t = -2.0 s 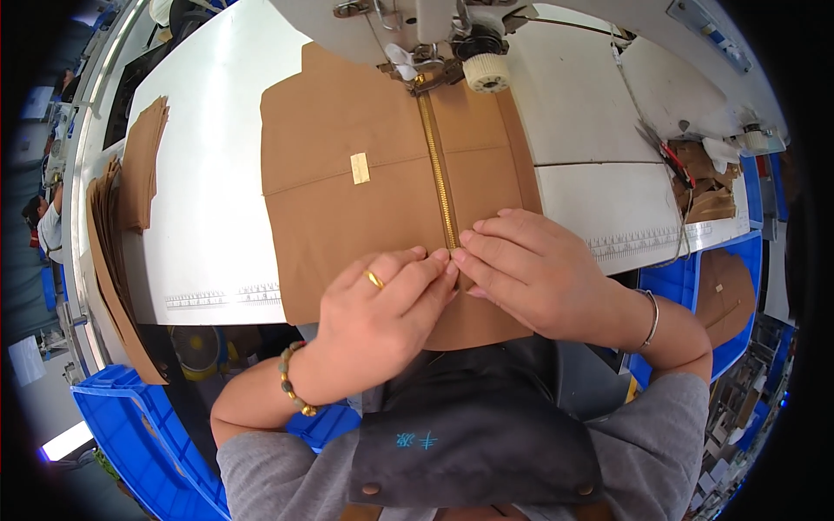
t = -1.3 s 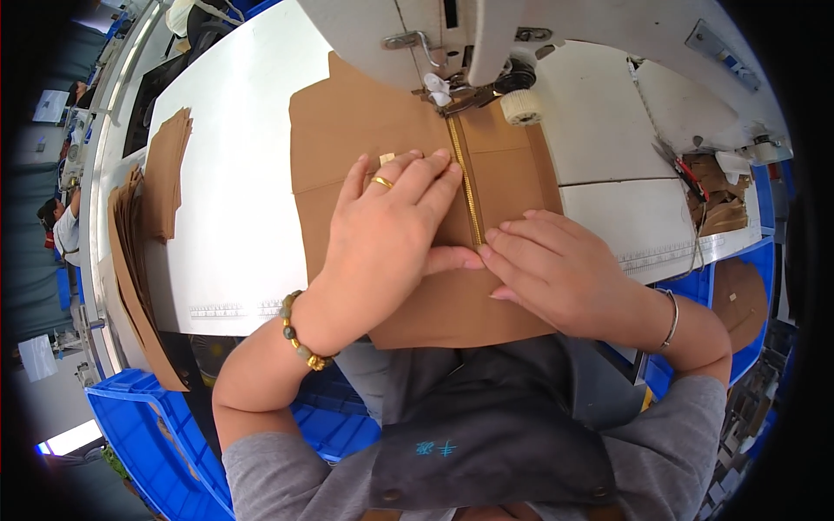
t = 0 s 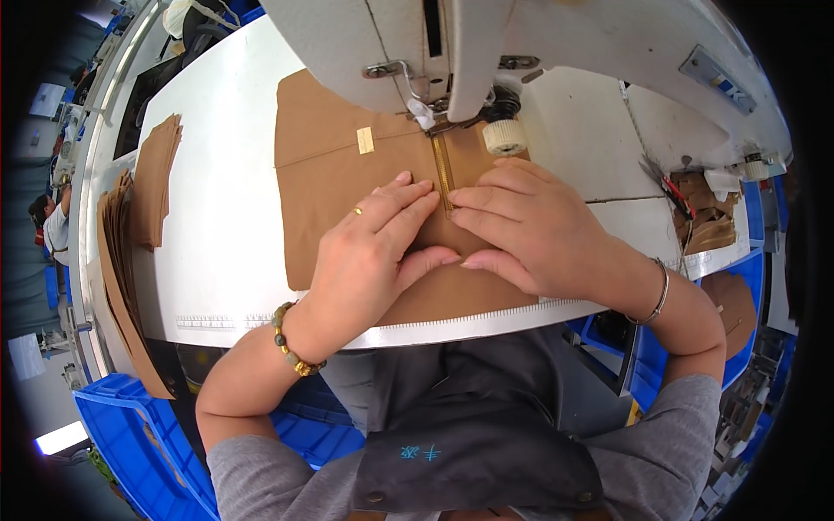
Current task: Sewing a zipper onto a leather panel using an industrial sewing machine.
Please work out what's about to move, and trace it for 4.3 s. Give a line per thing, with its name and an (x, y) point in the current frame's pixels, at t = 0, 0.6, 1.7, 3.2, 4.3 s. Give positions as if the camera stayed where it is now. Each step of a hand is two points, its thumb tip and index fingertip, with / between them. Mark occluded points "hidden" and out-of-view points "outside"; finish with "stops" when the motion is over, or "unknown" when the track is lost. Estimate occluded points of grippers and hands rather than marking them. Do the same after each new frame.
brown leather panel with gold zipper: (404, 180) (399, 167) (387, 138) (370, 123) (374, 125)
left hand: (444, 257)/(432, 198) (443, 250)/(437, 190) (443, 229)/(423, 166) (443, 211)/(426, 152) (444, 210)/(428, 146)
right hand: (475, 268)/(462, 218) (474, 264)/(460, 209) (459, 201)/(469, 173) (493, 152)/(493, 151) (462, 195)/(453, 152)

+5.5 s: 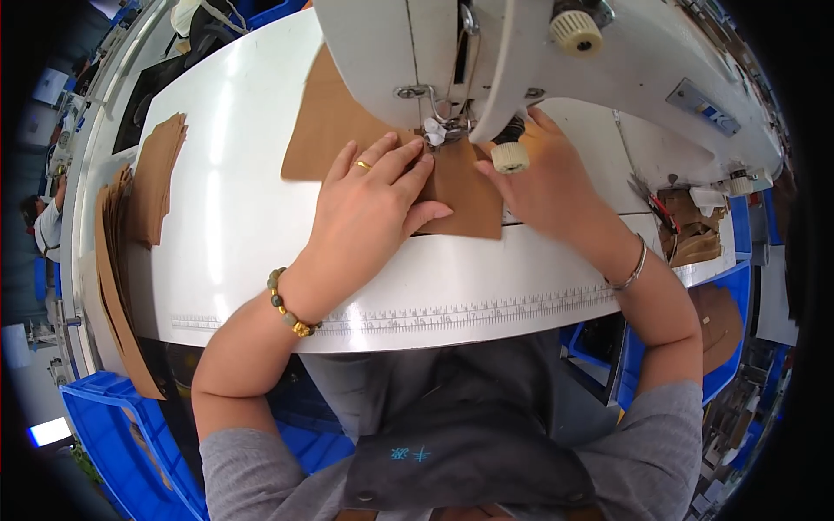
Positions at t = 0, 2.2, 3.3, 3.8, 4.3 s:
brown leather panel with gold zipper: (391, 130) (523, 160) (508, 158) (522, 158) (519, 156)
left hand: (438, 209)/(424, 155) (424, 213)/(435, 168) (412, 212)/(422, 167) (424, 212)/(431, 163) (423, 212)/(421, 169)

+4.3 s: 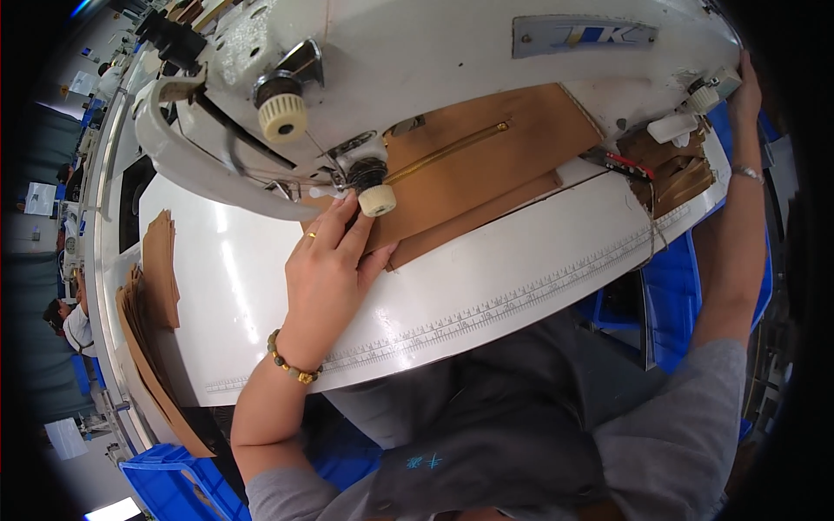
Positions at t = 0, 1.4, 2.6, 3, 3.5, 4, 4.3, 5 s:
brown leather panel with gold zipper: (456, 163) (483, 170) (407, 174) (413, 182) stops
left hand: (383, 246)/(367, 208) (413, 245)/(421, 199) (353, 243)/(355, 209) (346, 221)/(355, 209) (353, 229)/(357, 215) (353, 225)/(356, 211) (353, 225)/(358, 210) (365, 255)/(368, 208)

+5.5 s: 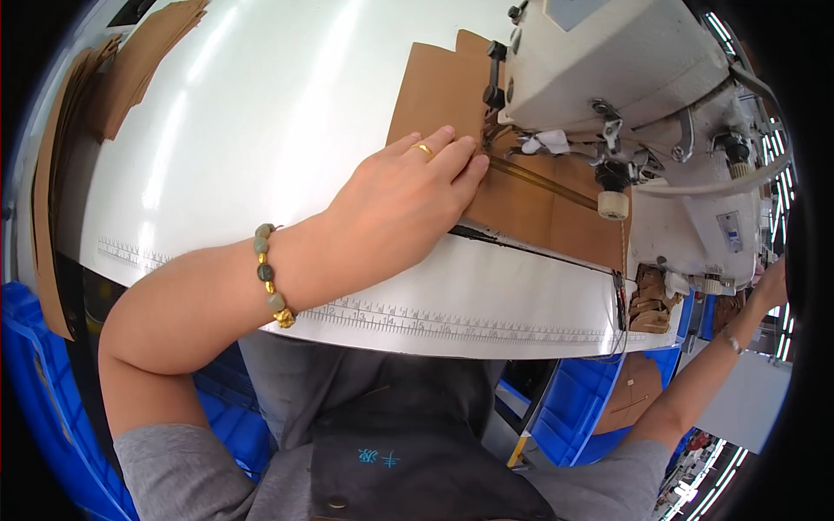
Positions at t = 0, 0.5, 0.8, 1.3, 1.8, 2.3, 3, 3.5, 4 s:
brown leather panel with gold zipper: (528, 180) (528, 179) (526, 178) (529, 175) (525, 180) (541, 181) (557, 184) (554, 181) (552, 178)
left hand: (434, 192)/(476, 158) (446, 185)/(479, 152) (449, 191)/(479, 157) (452, 192)/(479, 158) (439, 189)/(480, 156) (410, 174)/(466, 148) (448, 212)/(466, 169) (448, 197)/(470, 166) (449, 191)/(464, 160)
right hand: (788, 247)/(784, 242) (750, 284)/(743, 269) (742, 286)/(739, 270) (764, 268)/(754, 261) (749, 283)/(742, 272) (733, 284)/(731, 267) (481, 207)/(495, 187) (483, 203)/(497, 185) (482, 197)/(494, 160)

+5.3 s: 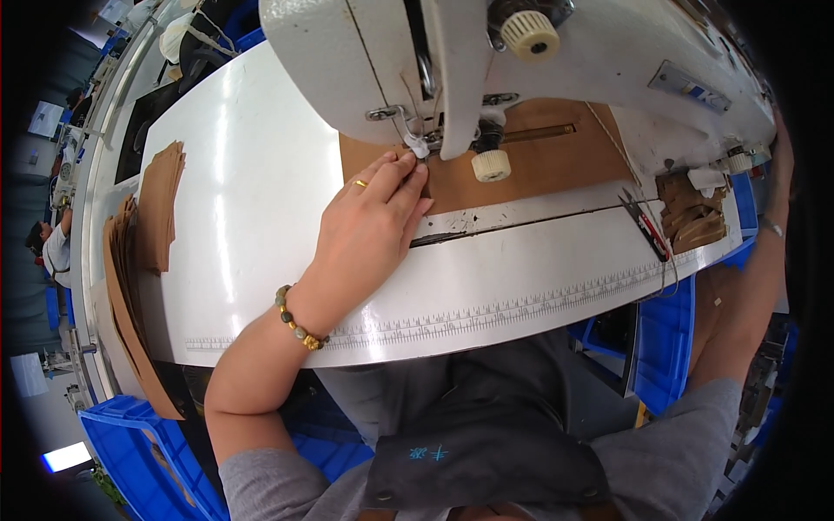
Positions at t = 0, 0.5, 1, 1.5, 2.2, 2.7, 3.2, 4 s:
brown leather panel with gold zipper: (502, 146) (502, 147) (500, 146) (506, 148) (476, 259) (489, 260) stops
left hand: (422, 202)/(420, 171) (418, 203)/(416, 172) (414, 205)/(414, 176) (550, 191)/(538, 133) (401, 253)/(411, 200) (417, 240)/(402, 180) (440, 257)/(420, 183) (441, 259)/(422, 181)

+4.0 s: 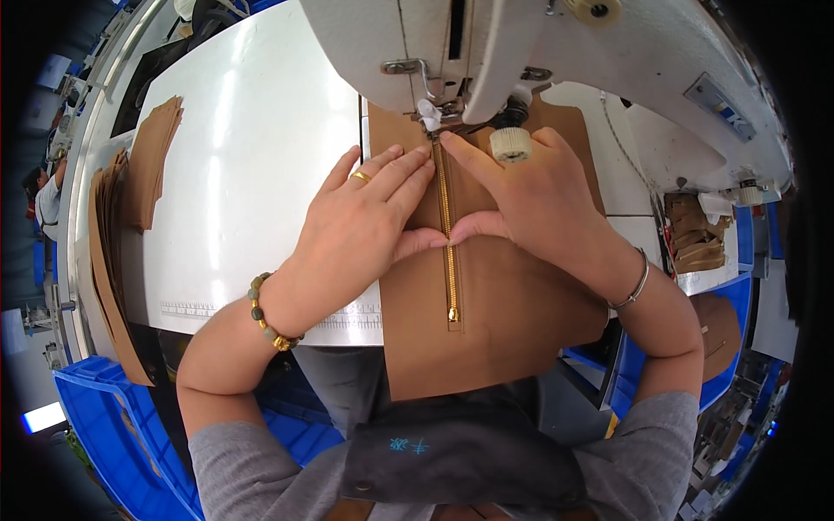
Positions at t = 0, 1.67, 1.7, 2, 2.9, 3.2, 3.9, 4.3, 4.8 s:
brown leather panel with gold zipper: (489, 254) (491, 235) (491, 237) (487, 232) (514, 238) (532, 232) (517, 233) stops
left hand: (436, 244)/(426, 160) (431, 227)/(426, 158) (427, 225)/(424, 159) (353, 268)/(354, 243) (447, 334)/(441, 316) (450, 333)/(444, 318) (445, 341)/(440, 320) (439, 343)/(447, 311) (439, 345)/(447, 313)
right hand: (462, 238)/(457, 152) (463, 349)/(442, 275) (459, 352)/(434, 294) (497, 370)/(457, 338) (640, 221)/(613, 194) (611, 265)/(600, 240) (601, 163)/(592, 141) (595, 139)/(587, 119) (590, 122)/(582, 104)

